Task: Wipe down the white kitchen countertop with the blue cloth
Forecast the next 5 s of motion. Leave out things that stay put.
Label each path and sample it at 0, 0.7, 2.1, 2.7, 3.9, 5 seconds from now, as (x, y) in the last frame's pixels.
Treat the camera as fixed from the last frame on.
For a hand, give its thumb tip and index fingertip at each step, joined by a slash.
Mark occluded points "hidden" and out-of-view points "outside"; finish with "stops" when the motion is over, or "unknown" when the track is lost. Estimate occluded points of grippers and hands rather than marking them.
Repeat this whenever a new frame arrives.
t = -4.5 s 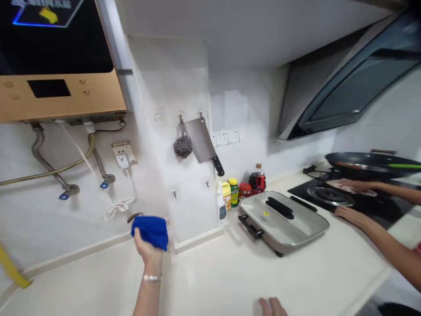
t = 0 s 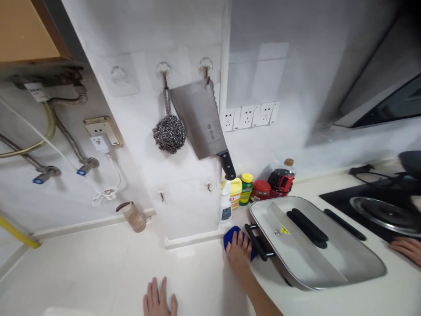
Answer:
blue cloth: (239, 243) outside (211, 315) outside outside outside
left hand: (169, 298)/(164, 280) (172, 296)/(165, 279) (177, 305)/(176, 289) outside outside outside
right hand: (232, 243)/(235, 232) outside (225, 305)/(228, 291) outside outside outside

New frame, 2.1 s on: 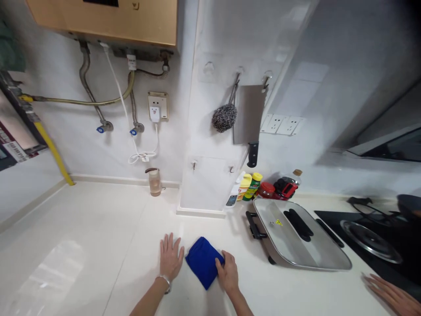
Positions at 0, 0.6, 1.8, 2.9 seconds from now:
blue cloth: (205, 262) (207, 275) (221, 268) (215, 261)
left hand: (181, 247)/(181, 238) (201, 266)/(204, 261) (188, 271)/(191, 261) (230, 300)/(232, 283)
right hand: (218, 255)/(221, 250) (218, 278)/(219, 271) (224, 264)/(229, 267) (221, 283)/(217, 269)

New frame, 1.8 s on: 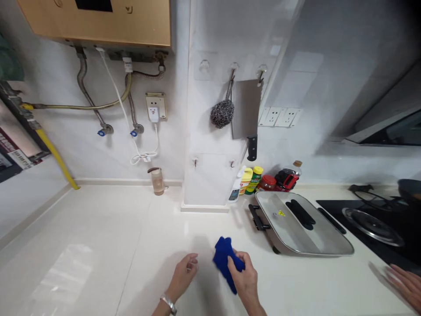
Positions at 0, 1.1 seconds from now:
blue cloth: (228, 262) (221, 255)
left hand: (195, 266)/(198, 257) (238, 291)/(239, 275)
right hand: (230, 257)/(235, 260) (228, 275)/(224, 262)

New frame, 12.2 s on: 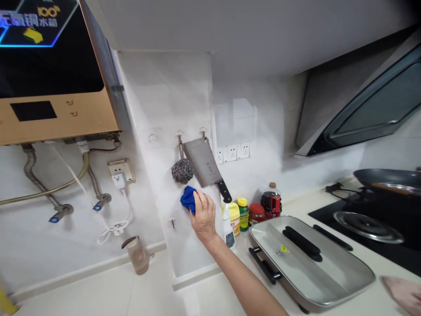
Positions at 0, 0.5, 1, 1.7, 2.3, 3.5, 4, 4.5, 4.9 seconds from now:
blue cloth: (190, 199) (203, 254) (228, 299) outside outside (215, 294) outside outside outside
right hand: (192, 209)/(194, 193) (210, 268)/(200, 254) (239, 304)/(232, 288) outside/(239, 312) outside (204, 291)/(212, 277) outside outside outside

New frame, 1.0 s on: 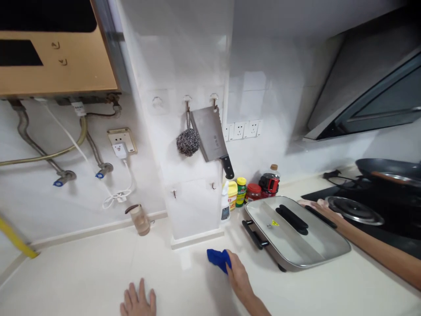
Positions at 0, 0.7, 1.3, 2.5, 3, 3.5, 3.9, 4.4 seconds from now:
blue cloth: (219, 259) (226, 299) outside (207, 255) (194, 280) outside outside (208, 243)
left hand: (148, 294)/(140, 282) (149, 296)/(141, 284) (151, 295)/(145, 282) (174, 267)/(172, 250) (172, 265)/(172, 251) (162, 283)/(165, 267) (159, 276)/(154, 261) (160, 278)/(155, 262)
right hand: (228, 263)/(224, 251) (229, 278)/(227, 268) outside/(217, 297) (198, 252)/(206, 242) (188, 301)/(182, 277) outside/(288, 311) (234, 312)/(236, 296) (209, 239)/(217, 237)

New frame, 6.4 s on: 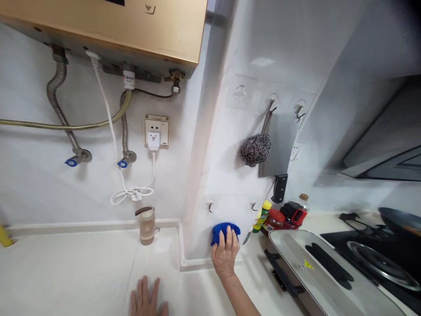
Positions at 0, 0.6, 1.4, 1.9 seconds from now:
blue cloth: (225, 234) (206, 266) (189, 265) outside
right hand: (218, 244)/(219, 232) (203, 274)/(195, 263) (189, 272)/(178, 263) outside

